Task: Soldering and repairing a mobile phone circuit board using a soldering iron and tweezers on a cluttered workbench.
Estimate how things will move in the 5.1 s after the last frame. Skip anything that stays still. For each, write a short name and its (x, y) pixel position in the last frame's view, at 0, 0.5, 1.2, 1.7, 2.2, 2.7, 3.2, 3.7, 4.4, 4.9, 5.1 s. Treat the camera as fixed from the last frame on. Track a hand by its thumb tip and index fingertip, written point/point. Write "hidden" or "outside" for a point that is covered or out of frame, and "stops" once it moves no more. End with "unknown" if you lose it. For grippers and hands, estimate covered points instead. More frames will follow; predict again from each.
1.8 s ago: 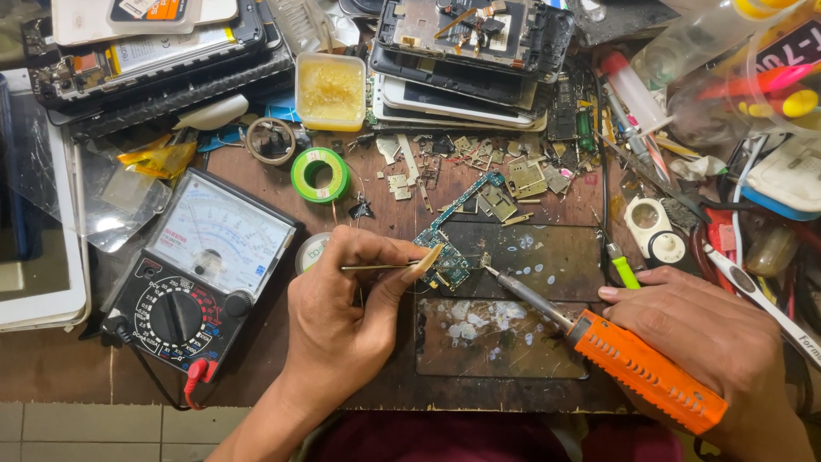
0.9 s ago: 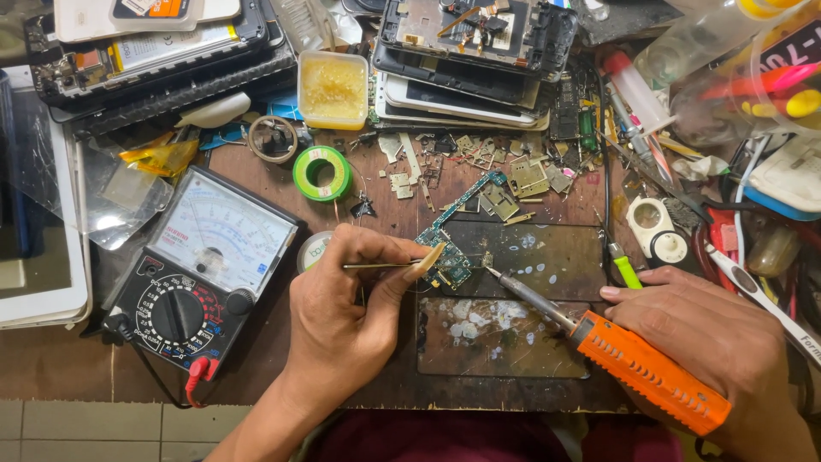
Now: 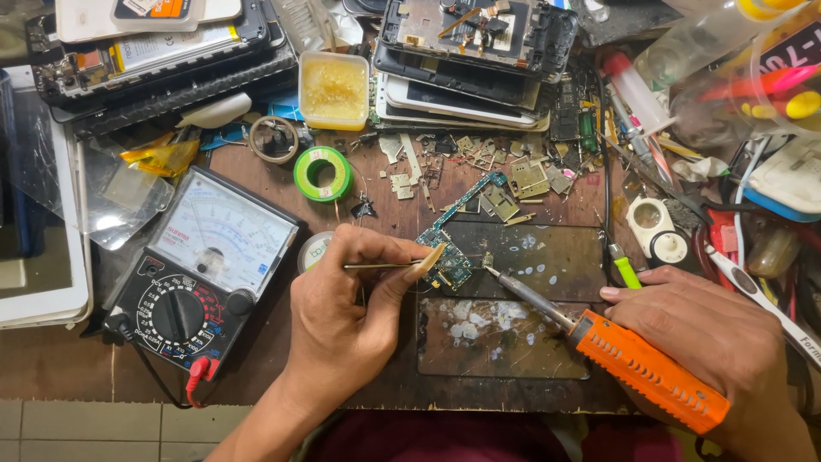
right hand: (624, 337)/(610, 337) (626, 340)/(606, 338) (611, 336)/(608, 332) (611, 333)/(609, 331) (611, 342)/(611, 328) (610, 355)/(612, 321) (606, 349)/(612, 319) (611, 344)/(609, 321) (604, 339)/(607, 323) stops

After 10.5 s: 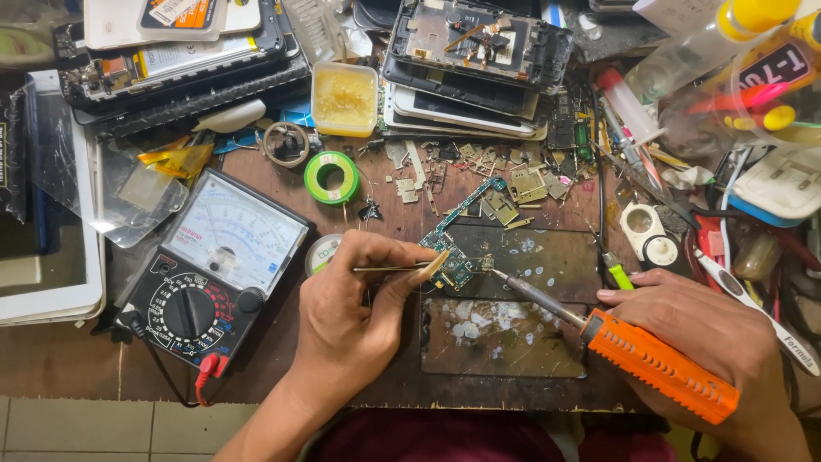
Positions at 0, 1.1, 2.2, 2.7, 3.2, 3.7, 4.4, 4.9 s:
orange soldering iron: (631, 353) (656, 379) (680, 382) (676, 379) (653, 374) (634, 350) stops
thin metal tweezers: (393, 268) (413, 284) (435, 250) (423, 251) (414, 253) (413, 252) (407, 248) (406, 246)
left hand: (421, 269)/(410, 263) (441, 282)/(430, 282) (446, 265)/(444, 252) (444, 262)/(433, 253) (439, 262)/(425, 253) (436, 257)/(424, 254) stops
right hand: (614, 338)/(607, 340) (651, 381)/(637, 352) (672, 374)/(660, 348) (669, 373)/(654, 344) (645, 368)/(638, 344) (621, 346)/(614, 319) (625, 331)/(615, 313) (626, 344)/(616, 317)

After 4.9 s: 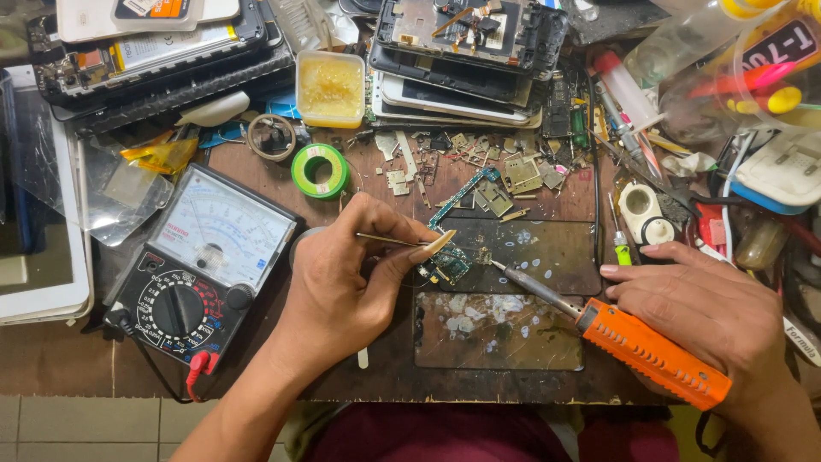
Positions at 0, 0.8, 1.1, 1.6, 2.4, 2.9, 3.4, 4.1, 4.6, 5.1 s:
orange soldering iron: (629, 340) (630, 341) (629, 342) (630, 340) (635, 339) (651, 360) (654, 366) (645, 368) stops
thin metal tweezers: (396, 241) (396, 240) (396, 241) (395, 241) (396, 245) (414, 282) (400, 282) (399, 271) (416, 250) (416, 264)
tiny metal component: (482, 255) (482, 255) (482, 255) (482, 255) (482, 255) (482, 255) (482, 255) (494, 259) (497, 264) (505, 267)
left hand: (430, 247)/(410, 244) (429, 248)/(409, 245) (427, 247)/(407, 244) (431, 249)/(409, 243) (427, 252)/(409, 245) (436, 279)/(431, 273) (421, 274)/(417, 278) (425, 267)/(417, 262) (437, 257)/(424, 252) (436, 269)/(425, 263)
right hand: (622, 338)/(614, 311) (623, 341)/(614, 311) (624, 349)/(614, 308) (620, 346)/(611, 307) (631, 327)/(620, 313) (644, 351)/(632, 327) (636, 370)/(633, 330) (647, 367)/(629, 331) (635, 366)/(629, 331) (636, 369)/(629, 329)

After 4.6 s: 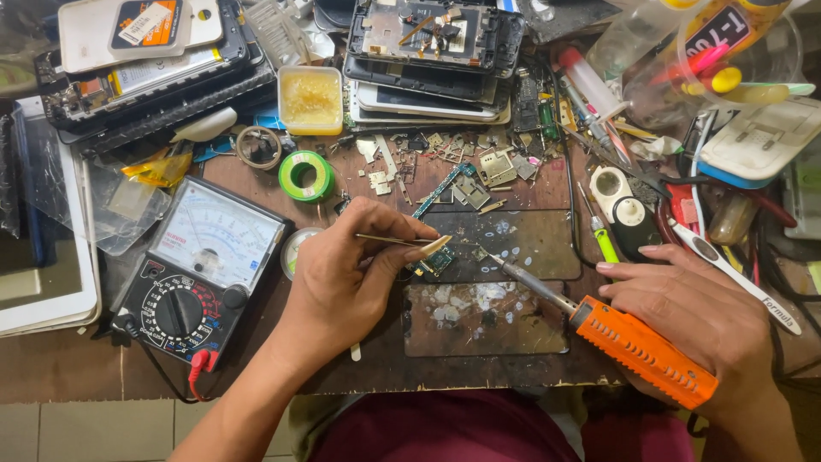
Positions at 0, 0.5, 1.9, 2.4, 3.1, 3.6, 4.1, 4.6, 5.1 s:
orange soldering iron: (618, 339) (619, 337) (626, 336) (601, 322) stops
thin metal tweezers: (394, 240) (395, 253) (410, 276) (384, 254) stops
left hand: (415, 247)/(401, 242) (415, 257)/(403, 251) (424, 274)/(423, 272) (407, 257)/(395, 251) stops
right hand: (608, 338)/(604, 307) (608, 340)/(604, 305) (625, 359)/(610, 307) (609, 303)/(590, 299) (599, 304)/(593, 294) (604, 313)/(593, 296) (603, 328)/(593, 297) stops

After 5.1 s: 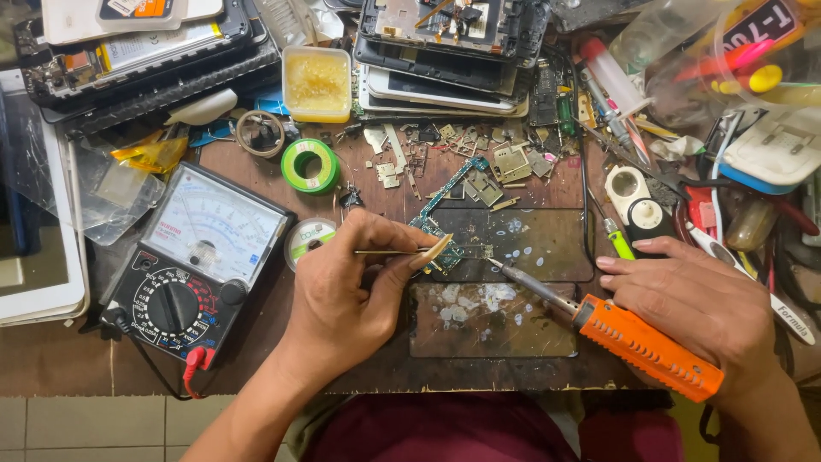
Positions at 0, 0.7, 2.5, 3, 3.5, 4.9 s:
orange soldering iron: (622, 336) (618, 334) outside hidden hidden hidden

